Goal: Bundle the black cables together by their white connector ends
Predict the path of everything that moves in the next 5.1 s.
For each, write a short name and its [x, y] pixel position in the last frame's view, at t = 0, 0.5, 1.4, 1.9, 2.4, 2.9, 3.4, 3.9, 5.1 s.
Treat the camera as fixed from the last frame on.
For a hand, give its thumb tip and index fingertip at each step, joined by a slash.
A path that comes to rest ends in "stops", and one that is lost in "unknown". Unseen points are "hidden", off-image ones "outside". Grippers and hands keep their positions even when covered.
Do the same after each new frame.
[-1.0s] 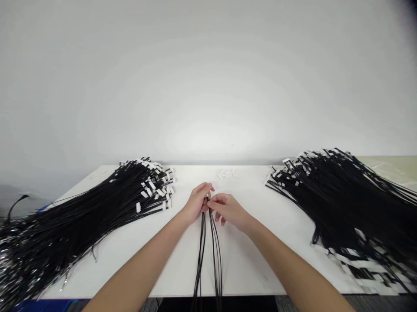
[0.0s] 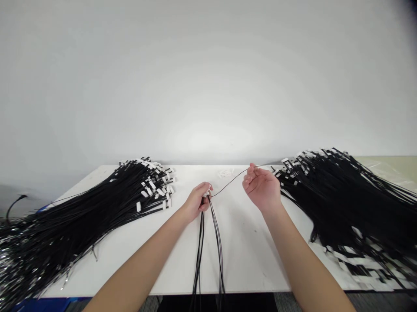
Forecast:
right hand: [258, 168]/[252, 166] [267, 163]/[264, 162] [225, 189]/[224, 192] [224, 191]/[223, 193] [223, 193]/[222, 195] [222, 193]/[221, 197] [217, 202]/[212, 205] [218, 201]/[211, 208] [253, 170]/[252, 170]

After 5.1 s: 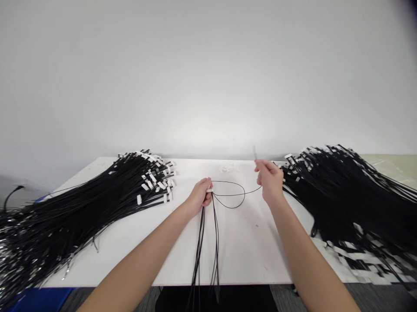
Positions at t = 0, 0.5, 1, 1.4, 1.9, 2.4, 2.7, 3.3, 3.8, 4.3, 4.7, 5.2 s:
right hand: [256, 164]/[256, 165] [228, 187]/[227, 191] [227, 188]/[226, 192] [225, 186]/[224, 188] [224, 187]/[223, 189] [223, 187]/[222, 189] [224, 188]/[221, 184] [220, 192]/[218, 197] [220, 193]/[214, 197] [220, 191]/[216, 194] stops

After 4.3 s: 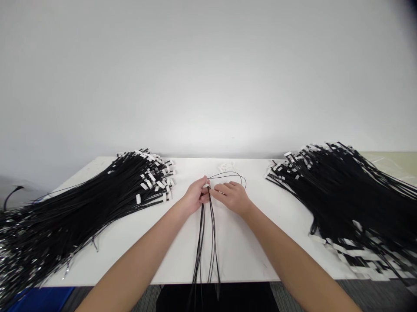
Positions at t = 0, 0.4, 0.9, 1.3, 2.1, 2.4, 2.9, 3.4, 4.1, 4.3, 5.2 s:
right hand: [219, 189]/[215, 192] [219, 190]/[214, 193] [218, 190]/[214, 191] [233, 172]/[230, 175] [227, 183]/[222, 181] [227, 184]/[222, 183] [227, 184]/[222, 184] [225, 186]/[221, 185] [223, 185]/[220, 181] [220, 191]/[215, 189] [217, 193]/[213, 192]

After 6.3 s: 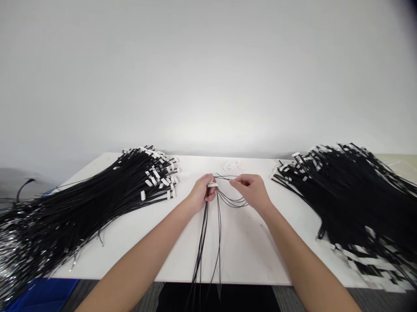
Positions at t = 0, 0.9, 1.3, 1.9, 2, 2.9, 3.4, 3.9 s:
right hand: [232, 182]/[236, 188] [230, 186]/[233, 194] [229, 184]/[228, 185] [226, 187]/[225, 187] [226, 187]/[225, 187] [222, 191]/[220, 196] [224, 191]/[220, 193] [279, 158]/[272, 162]

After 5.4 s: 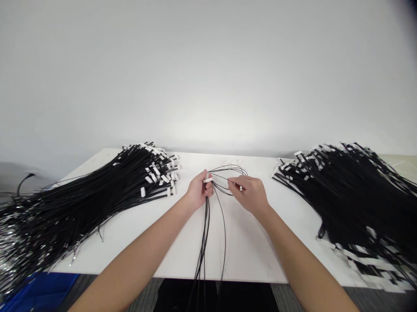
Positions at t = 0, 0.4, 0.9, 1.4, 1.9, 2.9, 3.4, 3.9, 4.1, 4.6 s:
right hand: [233, 183]/[228, 185] [233, 182]/[231, 189] [228, 183]/[227, 185] [227, 184]/[227, 183] [222, 193]/[218, 194] [231, 182]/[234, 189] stops

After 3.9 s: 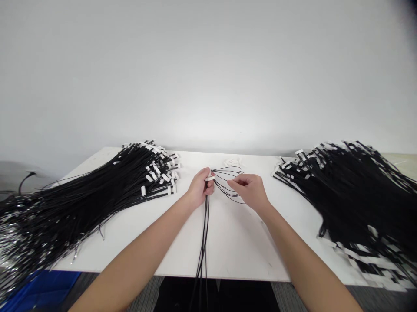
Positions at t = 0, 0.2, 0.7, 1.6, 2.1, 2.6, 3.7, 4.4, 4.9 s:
bunch of black cables with white connector: [212, 195] [212, 195] [211, 195] [214, 197] [215, 199] [213, 196] [214, 193] [216, 193] [219, 191]
left hand: [210, 167]/[212, 174] [210, 167]/[212, 175] [210, 167]/[212, 175] [214, 169]/[216, 178] [217, 172]/[217, 181] [212, 168]/[213, 177] [205, 164]/[208, 172] [209, 165]/[211, 174] [203, 161]/[206, 170]
right hand: [231, 183]/[235, 190] [231, 183]/[234, 190] [230, 183]/[233, 190] [232, 180]/[230, 183] [228, 182]/[229, 186] [224, 186]/[215, 178] [209, 194]/[206, 200] [213, 194]/[211, 202] [254, 203]/[247, 203]

